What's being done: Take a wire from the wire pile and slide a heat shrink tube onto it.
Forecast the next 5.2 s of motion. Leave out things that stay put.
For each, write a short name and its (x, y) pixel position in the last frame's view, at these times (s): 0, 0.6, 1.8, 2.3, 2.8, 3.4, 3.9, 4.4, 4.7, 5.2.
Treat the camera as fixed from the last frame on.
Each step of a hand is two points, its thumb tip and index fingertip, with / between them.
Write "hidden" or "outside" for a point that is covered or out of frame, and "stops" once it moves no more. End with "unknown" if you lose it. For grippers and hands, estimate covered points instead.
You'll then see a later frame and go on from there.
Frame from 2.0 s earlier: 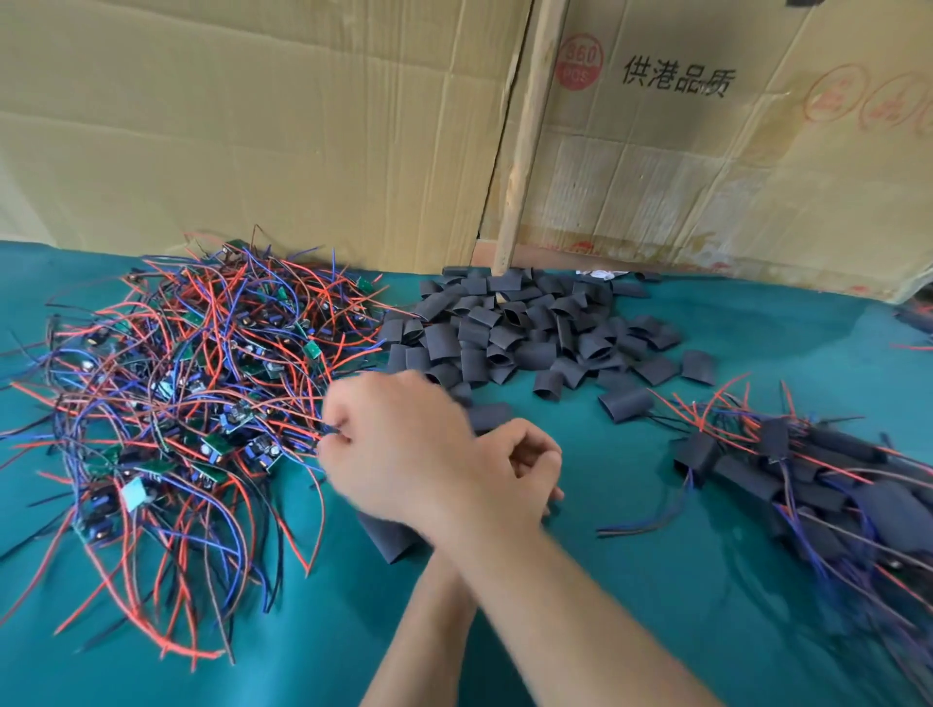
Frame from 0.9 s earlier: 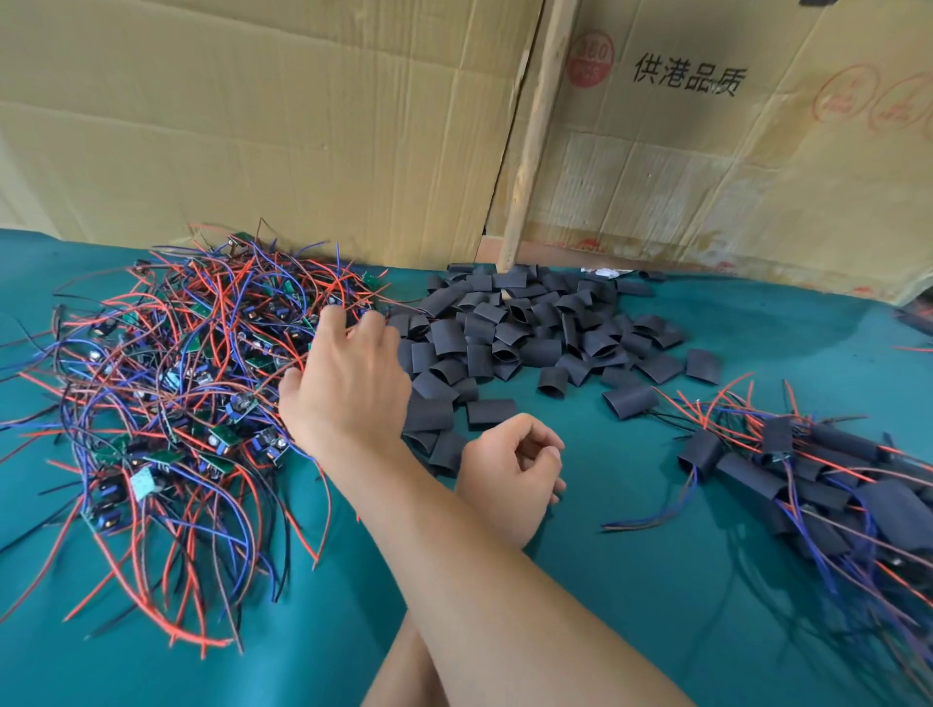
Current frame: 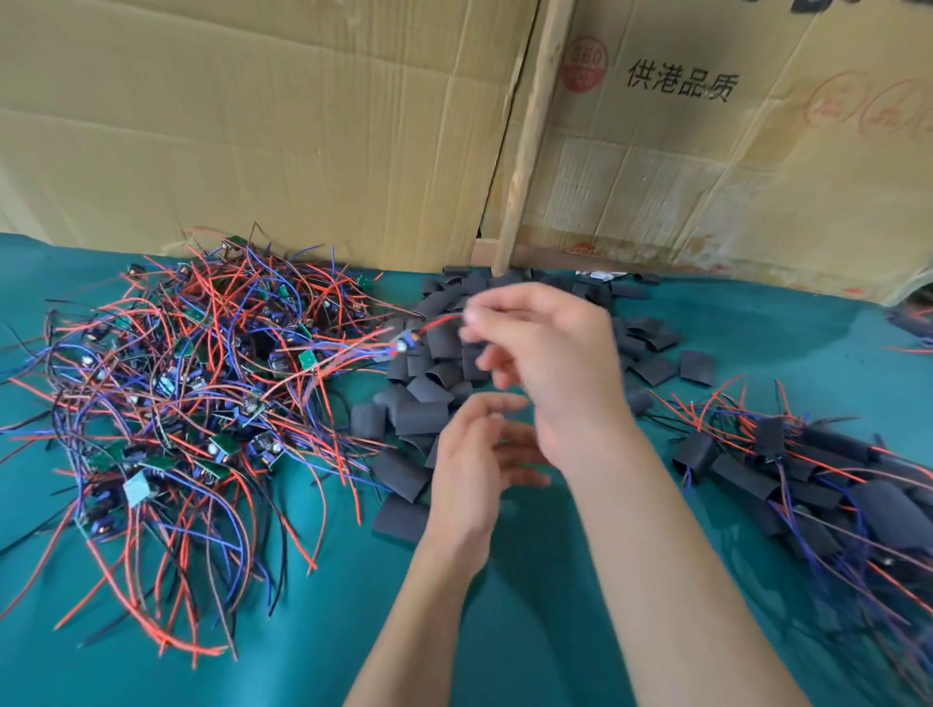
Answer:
small circuit board with red, blue and black wires: (405, 341) (487, 427) (474, 434) (497, 440) (499, 453) (536, 470) (533, 468) (543, 477) (546, 469) (552, 452)
black heat shrink tube: hidden hidden (501, 412) (534, 423) (566, 409) (630, 396) (588, 423) (566, 436) (635, 410) (577, 433)
left hand: (493, 418)/(516, 413) (486, 415)/(517, 418) (479, 427)/(502, 406) (507, 427)/(538, 422) (495, 394)/(537, 413) (557, 440)/(583, 450) (551, 444)/(561, 445) (538, 466)/(550, 409) (558, 464)/(574, 456) (533, 466)/(547, 406)
right hand: (470, 320)/(469, 313) (531, 415)/(543, 404) (486, 419)/(496, 396) (523, 443)/(547, 435) (530, 437)/(565, 395) (648, 377)/(654, 409) (582, 404)/(595, 405) (548, 432)/(555, 428) (625, 397)/(642, 399) (574, 420)/(573, 416)

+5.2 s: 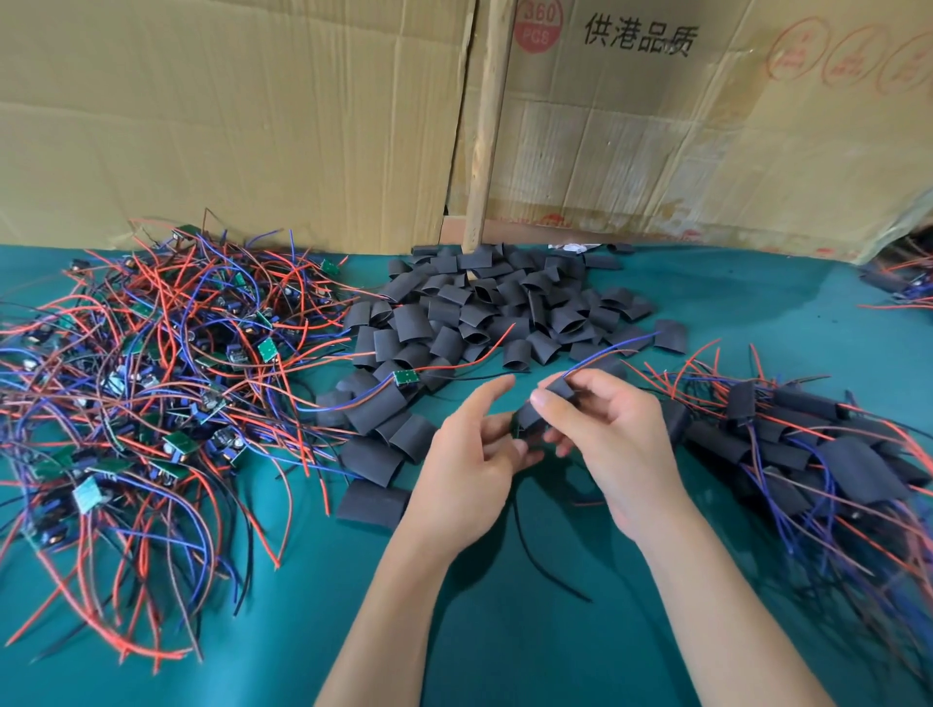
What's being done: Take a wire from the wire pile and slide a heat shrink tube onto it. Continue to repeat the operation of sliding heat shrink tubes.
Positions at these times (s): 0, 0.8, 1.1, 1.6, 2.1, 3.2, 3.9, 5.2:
small circuit board with red, blue and black wires: (519, 429) (533, 430) (577, 411) (696, 420) stops
small circuit board with red, blue and black wires: (405, 378) (405, 378) (405, 378) (405, 378) (410, 373) (490, 421) (492, 429) (504, 436)
black heat shrink tube: (542, 408) (547, 418) (582, 403) (700, 419) stops
black heat shrink tube: (516, 354) (516, 354) (516, 354) hidden hidden (522, 358) (534, 397) (586, 366)
left hand: (505, 444)/(516, 383) (517, 436)/(519, 379) (543, 428)/(538, 414) (517, 441)/(531, 446) (514, 448)/(515, 462) (489, 396)/(507, 419) (496, 417)/(517, 377) (512, 419)/(532, 408)
right hand: (541, 395)/(540, 391) (536, 397)/(526, 374) (571, 384)/(565, 365) (464, 365)/(432, 334) (409, 376)/(396, 371) (512, 358)/(524, 346) (518, 414)/(513, 378) (595, 374)/(596, 358)

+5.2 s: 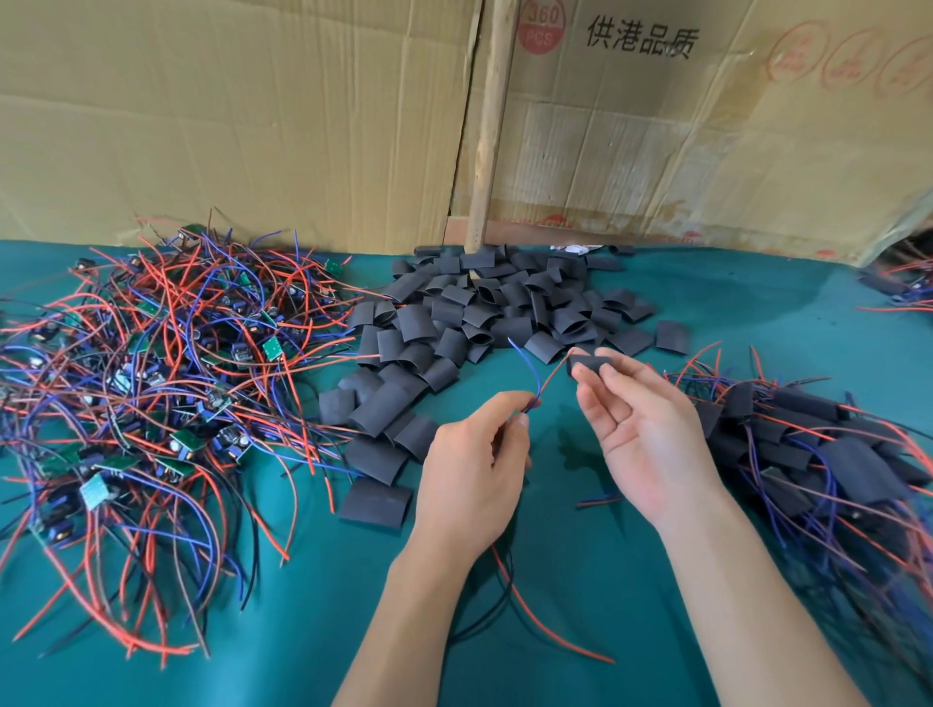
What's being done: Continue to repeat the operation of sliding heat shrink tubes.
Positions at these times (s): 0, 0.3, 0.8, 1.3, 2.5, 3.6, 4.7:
small circuit board with red, blue and black wires: (507, 434) (506, 433) (507, 434) (500, 435) (485, 427) (543, 459) (533, 407)
black heat shrink tube: (589, 366) (591, 364) (574, 377) (543, 392) (569, 379) (606, 370) (555, 389)
left hand: (515, 418)/(536, 407) (515, 421)/(538, 415) (518, 421)/(541, 417) (508, 421)/(528, 432) (497, 400)/(515, 384) (561, 473)/(560, 452) (520, 416)/(514, 405)
right hand: (598, 373)/(599, 358) (609, 367)/(610, 355) (584, 372)/(580, 350) (551, 400)/(536, 373) (571, 368)/(580, 376) (603, 363)/(619, 351) (546, 395)/(546, 363)

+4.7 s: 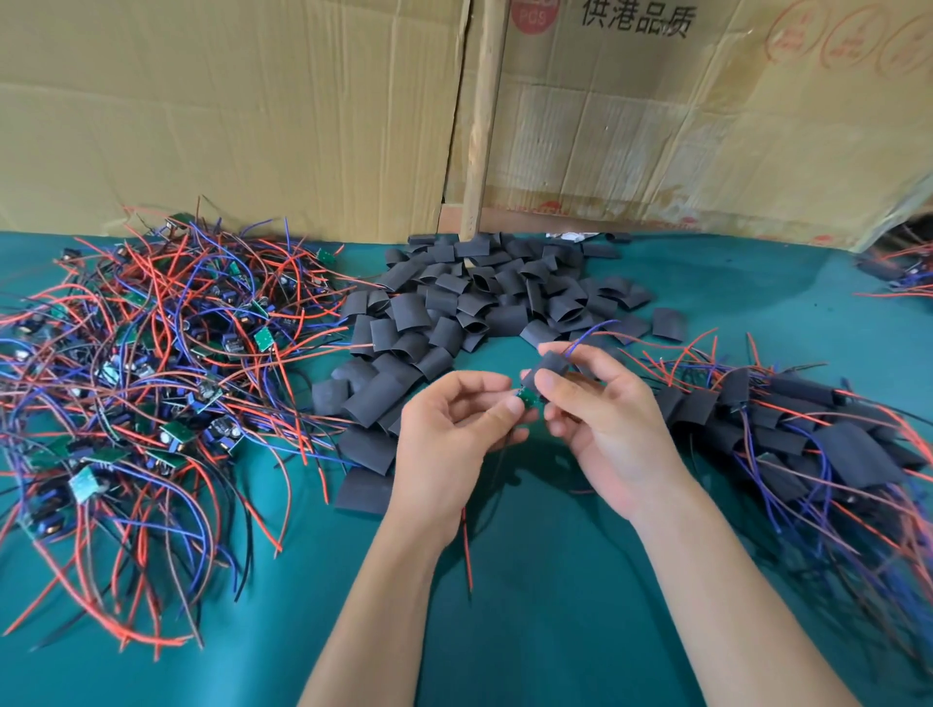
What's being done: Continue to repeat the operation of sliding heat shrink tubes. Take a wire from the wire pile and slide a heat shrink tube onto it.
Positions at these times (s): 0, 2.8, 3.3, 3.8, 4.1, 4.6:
small circuit board with red, blue and black wires: (528, 395) (728, 400) stops
small circuit board with red and black wires: hidden (253, 339) (350, 252) (530, 417) (515, 425) (503, 425)
black heat shrink tube: (550, 376) (729, 397) stops
right hand: (541, 382)/(541, 350) (238, 387)/(243, 388) (378, 259)/(363, 268) (553, 385)/(527, 350) (537, 388)/(558, 374) (561, 416)/(553, 365)

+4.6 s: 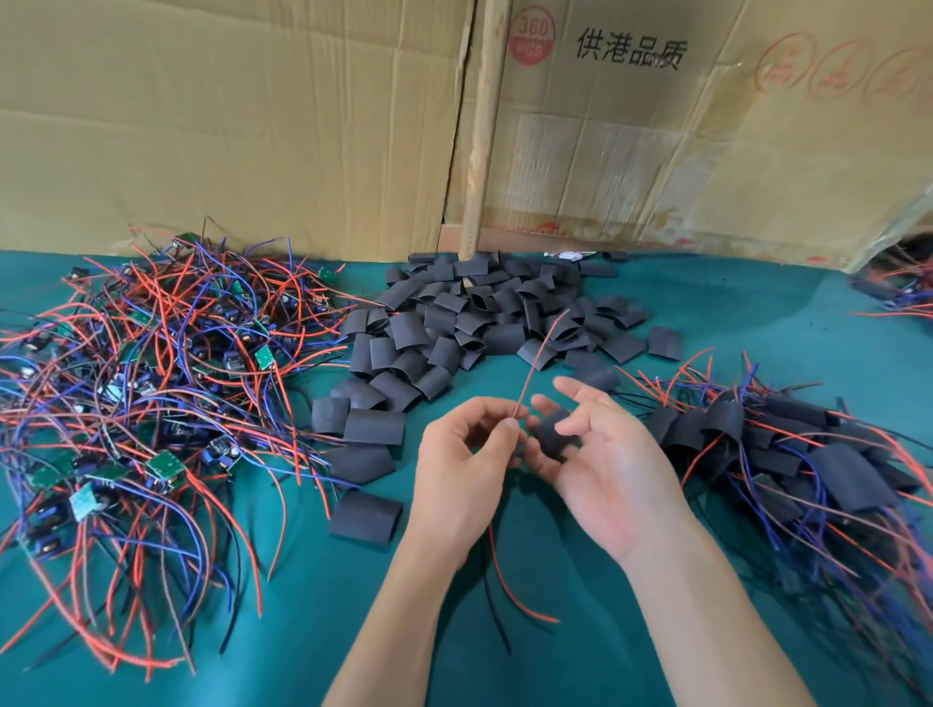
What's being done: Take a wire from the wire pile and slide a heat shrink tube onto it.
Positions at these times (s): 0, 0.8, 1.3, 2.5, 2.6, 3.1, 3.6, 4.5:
small circuit board with red and black wires: (499, 445) (483, 444) (482, 444) (481, 446) (480, 442) (478, 445) (491, 453) (539, 434)
black heat shrink tube: (553, 430) (615, 379) (616, 374) (506, 417) (493, 423) (517, 437) (650, 380) (566, 412)
left hand: (505, 427)/(526, 421) (498, 436)/(524, 432) (499, 438)/(524, 435) (491, 435)/(514, 431) (490, 438)/(514, 430) (490, 432)/(515, 421) (505, 440)/(532, 438) (542, 447)/(526, 412)
right hand: (557, 437)/(549, 385) (618, 387)/(608, 373) (627, 387)/(617, 368) (519, 424)/(507, 403) (506, 423)/(495, 411) (503, 464)/(506, 414) (666, 367)/(668, 378) (554, 408)/(558, 397)

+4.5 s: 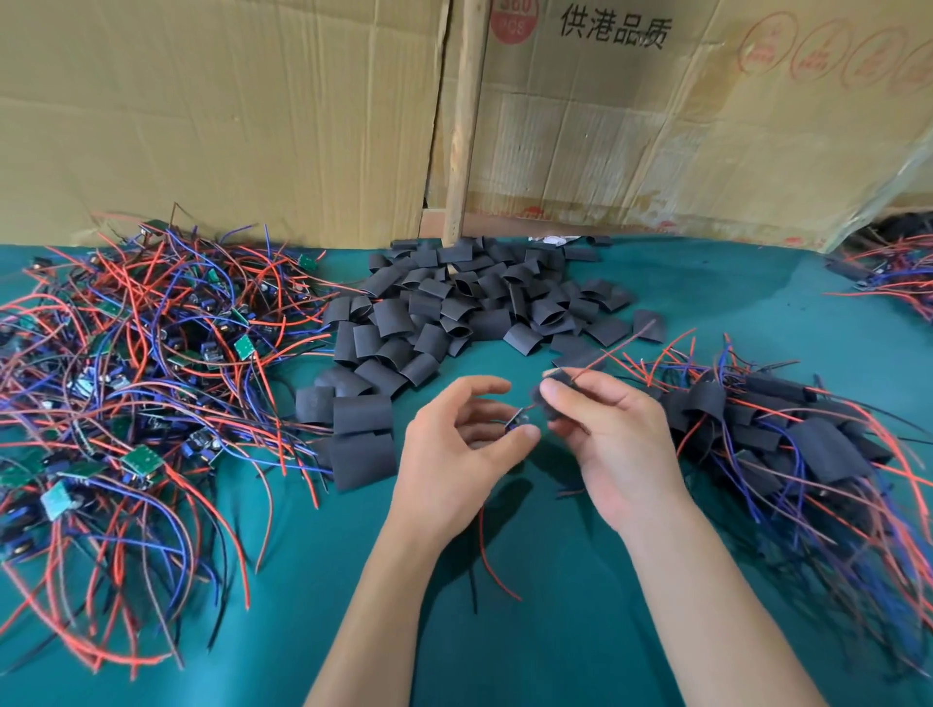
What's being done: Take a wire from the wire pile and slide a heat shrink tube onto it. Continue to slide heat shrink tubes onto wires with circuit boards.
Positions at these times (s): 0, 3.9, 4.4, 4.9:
small circuit board with red and black wires: (528, 417) (656, 466) stops
small circuit board with red, blue and black wires: hidden hidden (400, 416) (441, 438)
black heat shrink tube: (554, 394) (659, 464) stops
black heat shrink tube: hidden hidden (432, 403) (478, 394)
right hand: (541, 391)/(545, 380) (409, 457)/(387, 424) (439, 404)/(428, 399) (469, 395)/(457, 371)

